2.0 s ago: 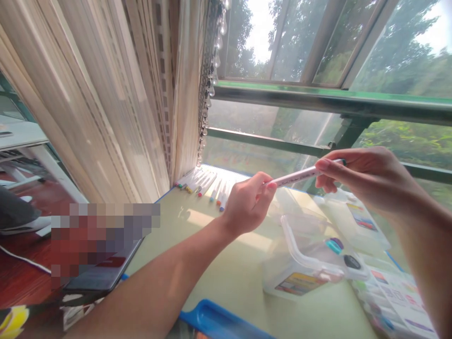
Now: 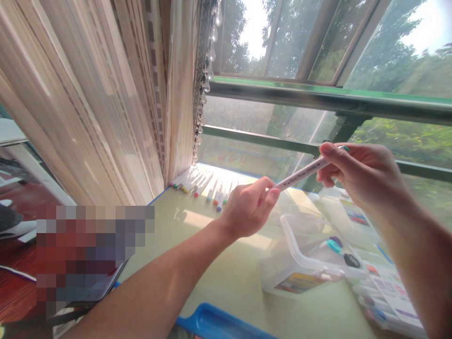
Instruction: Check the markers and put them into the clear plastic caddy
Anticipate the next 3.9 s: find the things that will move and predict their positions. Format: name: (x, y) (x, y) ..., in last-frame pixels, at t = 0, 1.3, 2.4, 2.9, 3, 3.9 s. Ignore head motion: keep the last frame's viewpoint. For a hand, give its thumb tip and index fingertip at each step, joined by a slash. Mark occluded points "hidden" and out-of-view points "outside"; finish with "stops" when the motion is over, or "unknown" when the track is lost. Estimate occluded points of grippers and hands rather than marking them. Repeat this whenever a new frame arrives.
white marker with green ends: (307, 171) (300, 171) (299, 172) (301, 170) (301, 170) (300, 165)
left hand: (278, 191)/(272, 201) (268, 188)/(263, 205) (270, 190)/(265, 205) (272, 191)/(269, 204) (272, 191)/(269, 205) (268, 184)/(263, 200)
right hand: (316, 148)/(318, 171) (339, 138)/(325, 165) (334, 145)/(325, 165) (337, 136)/(329, 161) (338, 136)/(331, 159) (340, 140)/(329, 153)

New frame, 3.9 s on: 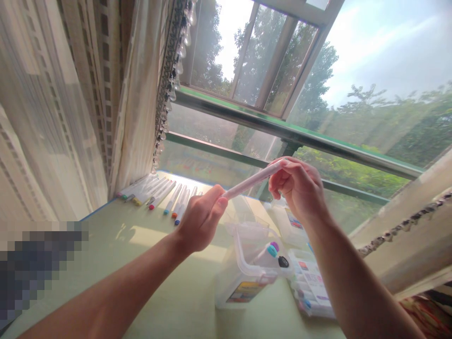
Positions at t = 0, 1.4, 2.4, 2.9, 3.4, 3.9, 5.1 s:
white marker with green ends: (251, 181) (243, 189) (236, 182) (237, 188) (237, 184) (251, 178) (274, 202)
left hand: (225, 197)/(221, 213) (232, 200)/(225, 208) (209, 181)/(212, 200) (212, 182)/(216, 205) (208, 179)/(211, 189) (230, 199)/(224, 197) (223, 205)/(227, 202)
right hand: (279, 162)/(272, 172) (259, 174)/(259, 175) (247, 183)/(252, 182) (241, 195)/(248, 194) (246, 190)/(248, 187) (273, 166)/(275, 171) (294, 171)/(299, 181)

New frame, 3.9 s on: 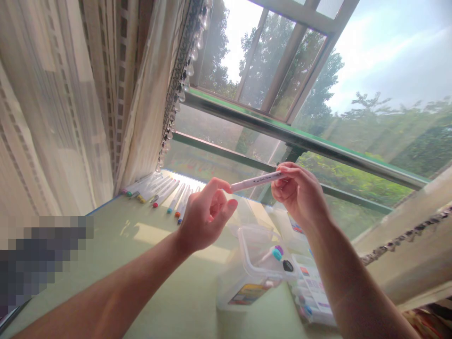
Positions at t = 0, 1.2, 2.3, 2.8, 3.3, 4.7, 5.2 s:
white marker with green ends: (257, 181) (279, 204) (277, 223) (276, 226) (264, 235) (263, 256) (263, 256)
left hand: (235, 201)/(229, 198) (228, 206)/(231, 203) (232, 212)/(233, 220) (234, 215)/(233, 226) (235, 215)/(233, 227) (235, 215)/(234, 227) (233, 210)/(234, 222)
right hand: (279, 169)/(281, 174) (300, 175)/(305, 185) (309, 190)/(292, 197) (303, 198)/(289, 203) (265, 226)/(267, 223) (284, 240)/(271, 245) (280, 221)/(274, 235)

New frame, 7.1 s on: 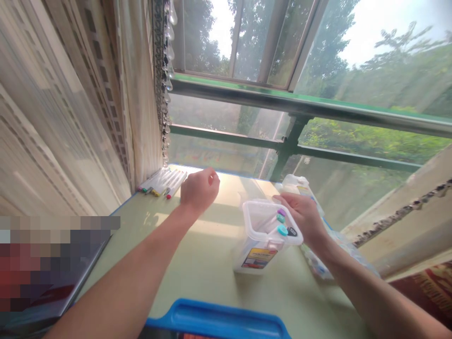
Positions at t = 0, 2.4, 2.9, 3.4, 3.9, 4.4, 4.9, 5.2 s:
white marker with pink ends: hidden (251, 170) (260, 165) (242, 160) (279, 161) (273, 177) (272, 182) (272, 185)
left hand: (213, 177)/(214, 184) (235, 181)/(239, 175) (239, 176)/(241, 171) (220, 156)/(220, 156) (256, 138)/(258, 142) (248, 151)/(253, 152) (245, 152)/(248, 154) (242, 152)/(247, 153)

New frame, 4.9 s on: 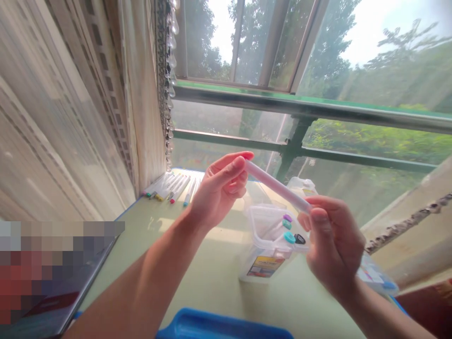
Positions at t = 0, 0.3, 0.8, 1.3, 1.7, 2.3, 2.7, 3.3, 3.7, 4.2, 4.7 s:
left hand: (249, 157)/(252, 158) (246, 156)/(251, 157) (241, 153)/(247, 154) (242, 152)/(245, 156) (244, 155)/(245, 161) (245, 160)/(246, 162) (243, 162)/(246, 163) (238, 163)/(248, 163) (238, 160)/(247, 162) (241, 151)/(243, 162) (240, 159)/(243, 160)
right hand: (314, 210)/(301, 204) (311, 213)/(301, 204) (309, 212)/(303, 201) (312, 210)/(305, 198) (316, 207)/(307, 197) (314, 213)/(306, 201) (312, 212)/(303, 202) (309, 210)/(301, 203) (314, 207)/(303, 202) (305, 203)/(304, 194) (307, 199)/(299, 209)

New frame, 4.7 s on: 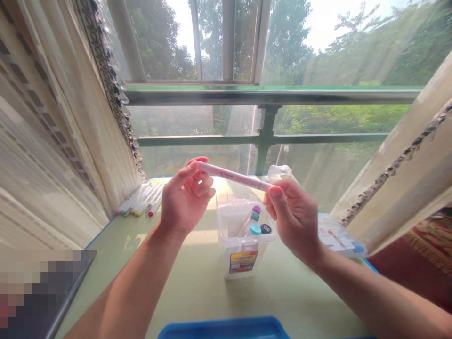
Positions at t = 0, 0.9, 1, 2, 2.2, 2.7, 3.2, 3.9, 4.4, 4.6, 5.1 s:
white marker with pink ends: (237, 177) (240, 175) (240, 175) (242, 181) (243, 181) (244, 177) (247, 177) (243, 177) (240, 178) (241, 175) (251, 175)
left hand: (200, 161)/(205, 161) (204, 161)/(206, 164) (204, 162)/(205, 164) (210, 164)/(212, 167) (209, 167)/(212, 166) (211, 174)/(218, 164) (219, 173)/(219, 168) (216, 170)/(217, 172) (215, 173)/(215, 170) (215, 172)/(213, 168) (222, 177)/(223, 178)
right hand: (271, 188)/(267, 199) (268, 189)/(268, 179) (268, 190)/(268, 180) (282, 179)/(269, 205) (286, 176)/(272, 208) (272, 175)/(265, 191) (272, 178)/(268, 182) (273, 188)/(271, 174) (272, 189)/(266, 171) (274, 181)/(267, 170) (283, 169)/(278, 168)

